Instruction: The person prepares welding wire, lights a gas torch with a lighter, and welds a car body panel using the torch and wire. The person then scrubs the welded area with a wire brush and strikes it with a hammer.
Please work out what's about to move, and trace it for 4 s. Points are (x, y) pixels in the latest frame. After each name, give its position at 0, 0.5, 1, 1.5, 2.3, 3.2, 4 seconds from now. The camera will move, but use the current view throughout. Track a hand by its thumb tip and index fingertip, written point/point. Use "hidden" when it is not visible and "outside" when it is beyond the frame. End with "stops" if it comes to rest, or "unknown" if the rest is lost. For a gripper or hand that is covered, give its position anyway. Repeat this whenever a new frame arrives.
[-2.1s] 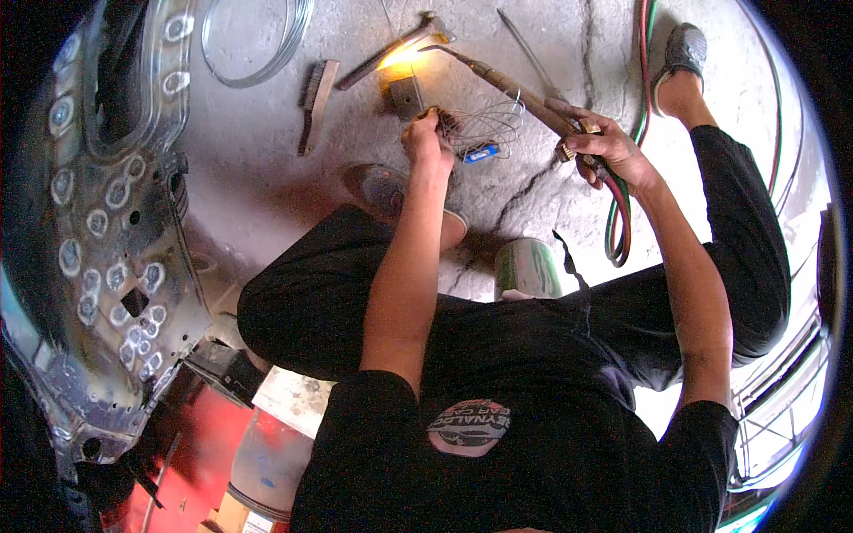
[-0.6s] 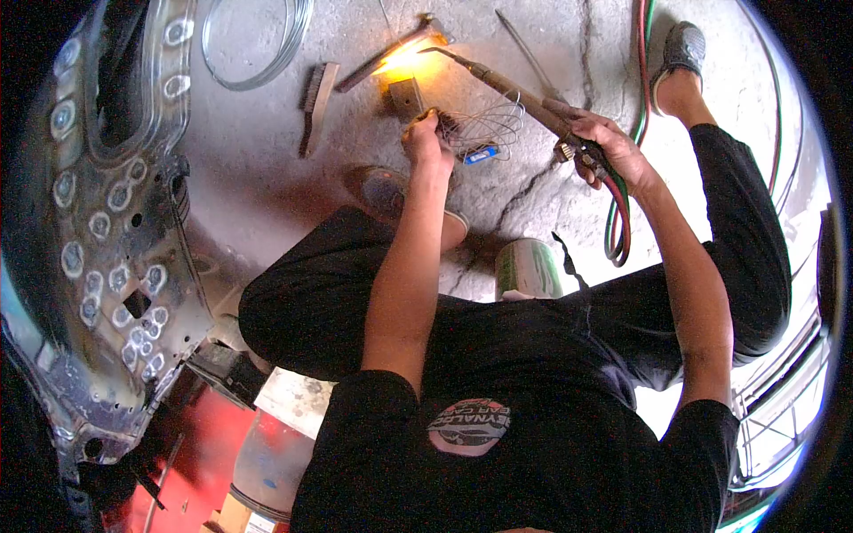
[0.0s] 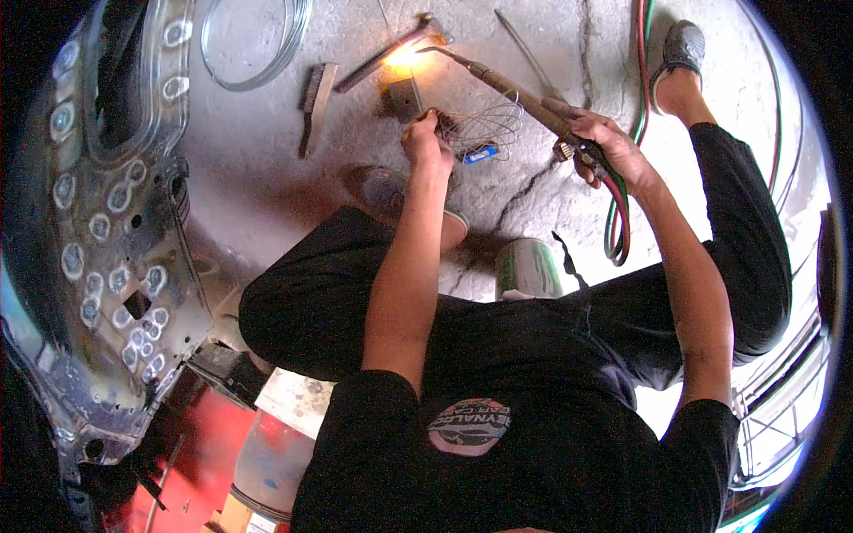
brass gas welding torch with hoses: (540, 111) (540, 111) (540, 111) (540, 110) (549, 91) (655, 105) outside
small looped bundle of welding wire: (480, 127) (480, 127) (480, 127) (480, 126) (483, 124) (486, 160) (397, 324)
left hand: (431, 111)/(432, 105) (431, 110)/(431, 104) (430, 110)/(434, 105) (430, 111)/(435, 103) (430, 108)/(434, 104) (421, 141)/(429, 140) (344, 354)/(355, 344)
right hand: (579, 127)/(550, 113) (578, 129)/(550, 116) (578, 128)/(550, 118) (579, 124)/(550, 115) (581, 112)/(564, 94) (648, 175)/(659, 104) outside/(765, 471)

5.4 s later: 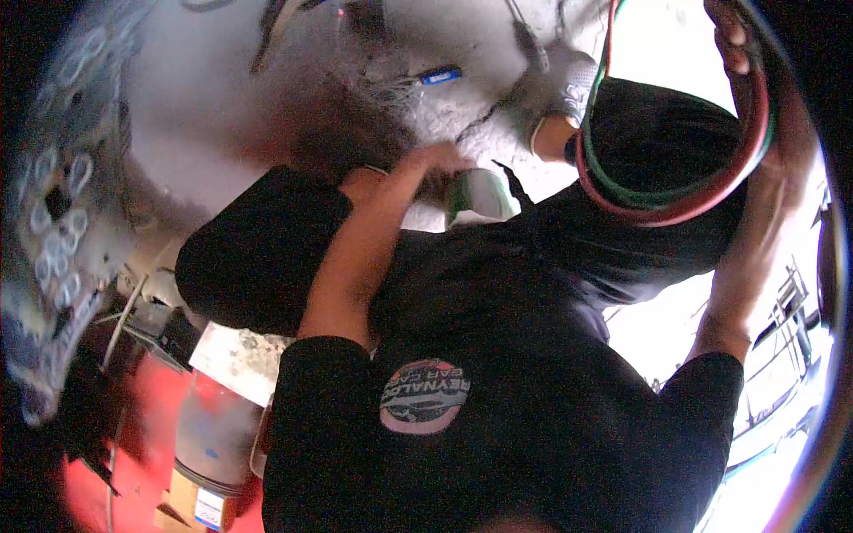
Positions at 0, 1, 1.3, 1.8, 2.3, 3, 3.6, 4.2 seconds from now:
small looped bundle of welding wire: (386, 96) (405, 101) (389, 76) (356, 138) (279, 233) (297, 327) (266, 362) (248, 350)
green and white can: (480, 197) (504, 216) (504, 216) hidden hidden hidden hidden hidden
left hand: (469, 163)/(451, 157) (367, 77)/(337, 76) (364, 82)/(352, 77) (279, 136)/(280, 121) (211, 347)/(192, 317) (189, 437)/(173, 413) (191, 427)/(178, 411) (183, 432)/(175, 418)

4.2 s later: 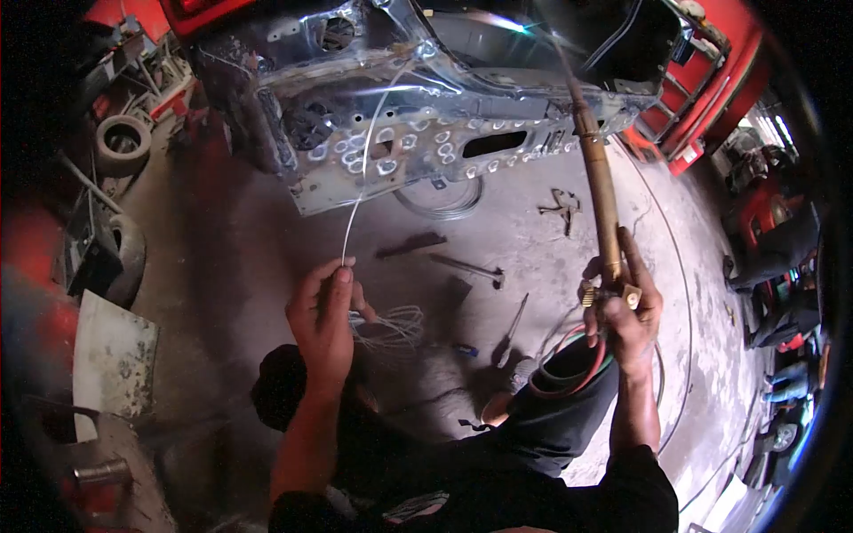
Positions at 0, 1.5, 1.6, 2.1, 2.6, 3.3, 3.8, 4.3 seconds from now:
brass gas welding torch with hoses: (600, 187) (561, 187) (563, 182) (552, 163) (585, 175) (572, 166) (564, 160) (564, 157)
small looped bundle of welding wire: (389, 326) (414, 246) (413, 246) (424, 265) (429, 309) (399, 312) (401, 302) (402, 300)
left hand: (344, 274)/(355, 266) (406, 236)/(409, 231) (407, 236)/(410, 231) (412, 239)/(413, 233) (378, 244)/(384, 238) (362, 241)/(368, 237) (368, 233)/(374, 228) (370, 231)/(374, 226)
right hand: (606, 300)/(617, 232) (568, 317)/(585, 248) (568, 311)/(587, 242) (562, 307)/(587, 230) (611, 298)/(617, 223) (604, 278)/(599, 203) stops

